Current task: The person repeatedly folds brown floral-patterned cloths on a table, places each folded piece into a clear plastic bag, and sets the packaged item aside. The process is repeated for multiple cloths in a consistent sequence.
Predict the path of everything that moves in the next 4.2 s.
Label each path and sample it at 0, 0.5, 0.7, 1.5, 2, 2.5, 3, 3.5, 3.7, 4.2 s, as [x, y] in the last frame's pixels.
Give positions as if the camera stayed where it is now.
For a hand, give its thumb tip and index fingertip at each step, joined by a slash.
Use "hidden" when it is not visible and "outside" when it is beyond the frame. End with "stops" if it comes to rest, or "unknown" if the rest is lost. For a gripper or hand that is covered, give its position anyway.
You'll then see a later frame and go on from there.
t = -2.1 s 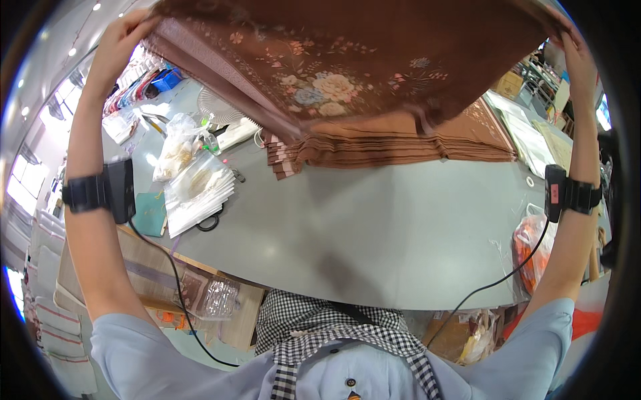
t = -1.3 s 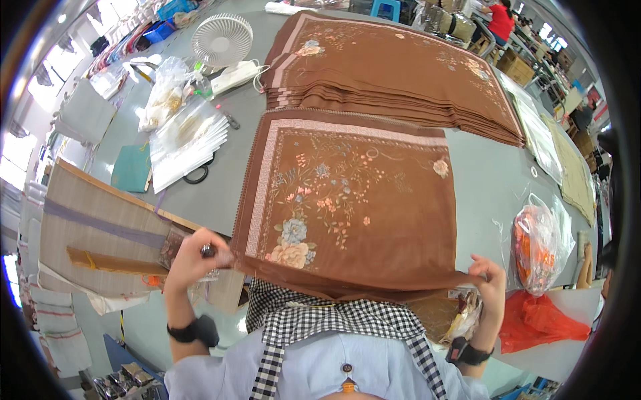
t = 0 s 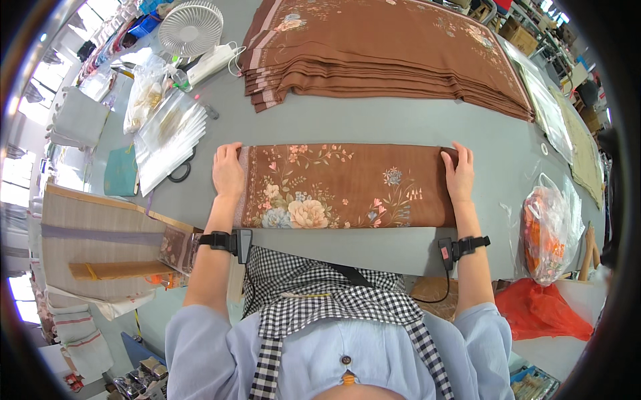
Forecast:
brown floral cloth: [346, 186] [342, 188] [320, 189] [341, 178] [358, 203] [358, 209] [384, 198] [372, 212] [375, 221] [341, 236]
clear plastic bag: hidden hidden hidden hidden hidden hidden [170, 133] [306, 161] [318, 168] [321, 161]
left hand: [229, 154]/[229, 140] [392, 252]/[396, 217] [261, 190]/[256, 182] [383, 205]/[381, 163] [335, 221]/[333, 192] [304, 209]/[313, 202] [173, 135]/[176, 131] [321, 211]/[326, 204] [324, 220]/[319, 217] [305, 198]/[299, 195]
right hand: [453, 154]/[461, 148] [437, 172]/[434, 154] [346, 208]/[347, 182] [386, 195]/[385, 182] [393, 190]/[392, 168] [336, 213]/[333, 183] [363, 189]/[359, 170] [347, 196]/[344, 181] [347, 205]/[346, 191] [320, 225]/[310, 212]

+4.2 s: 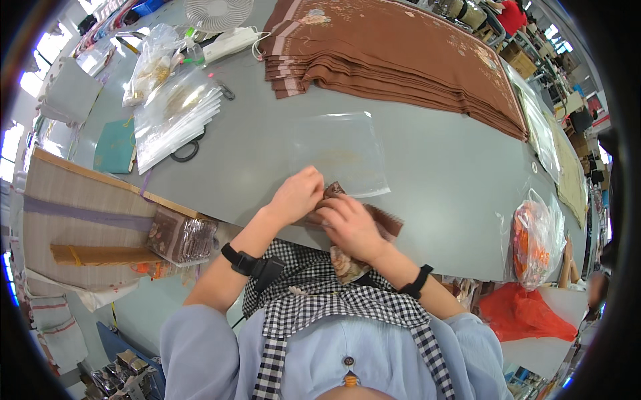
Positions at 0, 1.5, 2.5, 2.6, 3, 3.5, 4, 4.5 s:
brown floral cloth: [356, 230] [325, 192] [304, 175] [300, 179] [300, 196] [283, 191] [239, 218] [158, 241]
clear plastic bag: [339, 155] [318, 167] [304, 175] [300, 179] [300, 196] [283, 191] [239, 218] [158, 241]
left hand: [319, 191]/[313, 187] [352, 266]/[363, 253] [334, 193]/[325, 156] [336, 208]/[329, 172] [278, 241]/[282, 247] [254, 236]/[259, 244] [242, 250]/[230, 228] [182, 265]/[182, 258]
right hand: [334, 218]/[327, 205] [359, 221]/[340, 211] [352, 236]/[343, 216] [359, 224]/[352, 204] [331, 243]/[324, 235] [341, 237]/[346, 234] [282, 189]/[273, 179] [188, 231]/[155, 239]

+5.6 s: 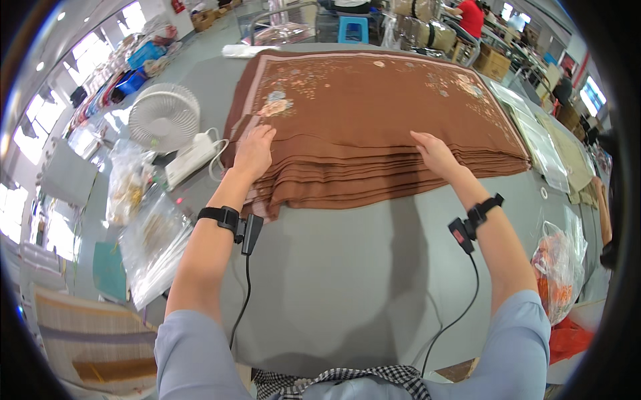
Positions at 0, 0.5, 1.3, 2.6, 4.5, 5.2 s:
brown floral cloth: [371, 102] [371, 104] [360, 164] [329, 87] [345, 278] [317, 294]
left hand: [268, 145]/[277, 131] [251, 138]/[255, 133] [177, 298]/[180, 294] unknown
right hand: [417, 148]/[411, 136] [415, 145]/[411, 144] [447, 167]/[426, 146] unknown

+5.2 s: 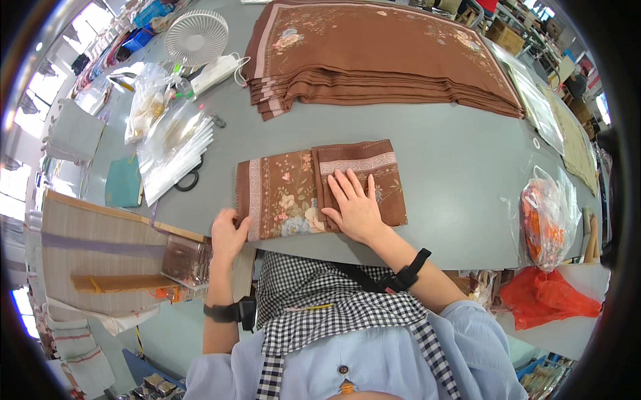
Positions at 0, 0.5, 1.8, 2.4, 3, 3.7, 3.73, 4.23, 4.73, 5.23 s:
brown floral cloth: [320, 190] [357, 183] [392, 185] [379, 200] [372, 210] [364, 214] [360, 215] [313, 200] [314, 220] [299, 209]
clear plastic bag: hidden hidden [176, 145] [289, 165] [316, 171] [311, 170] [311, 173] [284, 177] [300, 202] [302, 206]
left hand: [246, 219]/[236, 211] [396, 201]/[399, 183] [188, 155]/[192, 151] [317, 204]/[318, 198] [310, 218]/[308, 210] [313, 226]/[320, 196] [316, 227]/[325, 199] [312, 226]/[319, 200] [354, 269]/[350, 246] [346, 295]/[354, 269]
right hand: [324, 209]/[332, 178] [396, 186]/[395, 177] [374, 179]/[369, 159] [355, 189]/[348, 170] [350, 201]/[338, 182] [326, 211]/[321, 187] [320, 214]/[314, 190] [347, 244]/[319, 231] [341, 250]/[322, 247] [328, 244]/[309, 224]

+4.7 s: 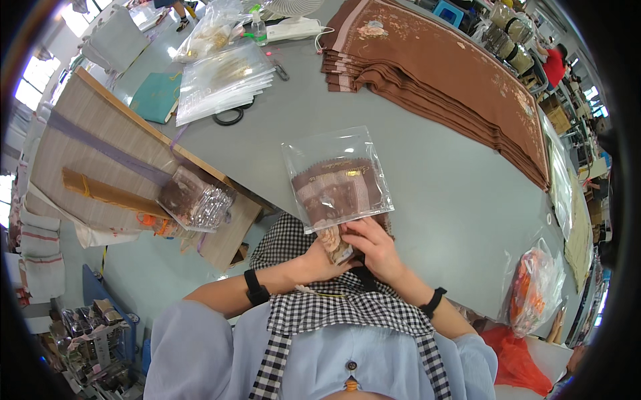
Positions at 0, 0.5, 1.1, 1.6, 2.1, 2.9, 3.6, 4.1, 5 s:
brown floral cloth: [343, 202] [334, 185] [337, 190] [330, 179] [334, 170] [340, 176] [338, 174] [334, 178] [259, 193]
clear plastic bag: [337, 180] [338, 183] [337, 190] [330, 179] [334, 170] [340, 176] [338, 174] [334, 178] [259, 193]
left hand: [361, 263]/[365, 240] [346, 285]/[361, 263] [362, 201]/[360, 159] [356, 189]/[347, 146] [361, 211]/[361, 172] [331, 231]/[334, 241] [333, 219]/[332, 232] [318, 233]/[318, 245] [246, 228]/[248, 212]
right hand: [359, 239]/[344, 230] [347, 230]/[338, 203] [330, 234]/[352, 182] [336, 236]/[356, 172] [371, 235]/[377, 208] [333, 239]/[332, 235] [340, 231]/[338, 226] [327, 244]/[321, 238] [286, 194]/[281, 168]

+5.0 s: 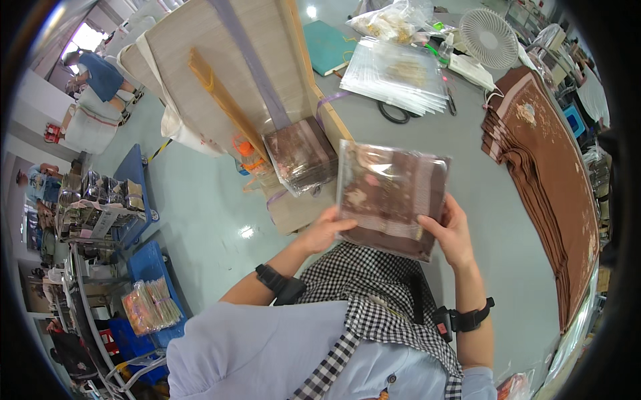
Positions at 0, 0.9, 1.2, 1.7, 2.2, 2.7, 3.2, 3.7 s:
brown floral cloth: [391, 200] [333, 172] stops
clear plastic bag: [391, 200] [333, 172] stops
brown floral cloth: [556, 170] [556, 170] [557, 173] [573, 179] [567, 195] [559, 218] [508, 217] [579, 154]
left hand: [352, 219]/[359, 206] [403, 101]/[406, 89] [496, 117]/[497, 115] [504, 31]/[507, 32] [559, 262]/[556, 246] [529, 88]/[526, 86] [537, 18]/[532, 16] unknown
right hand: [419, 218]/[425, 193] [534, 265]/[537, 257] [555, 251]/[558, 247] [568, 231]/[575, 227] unknown

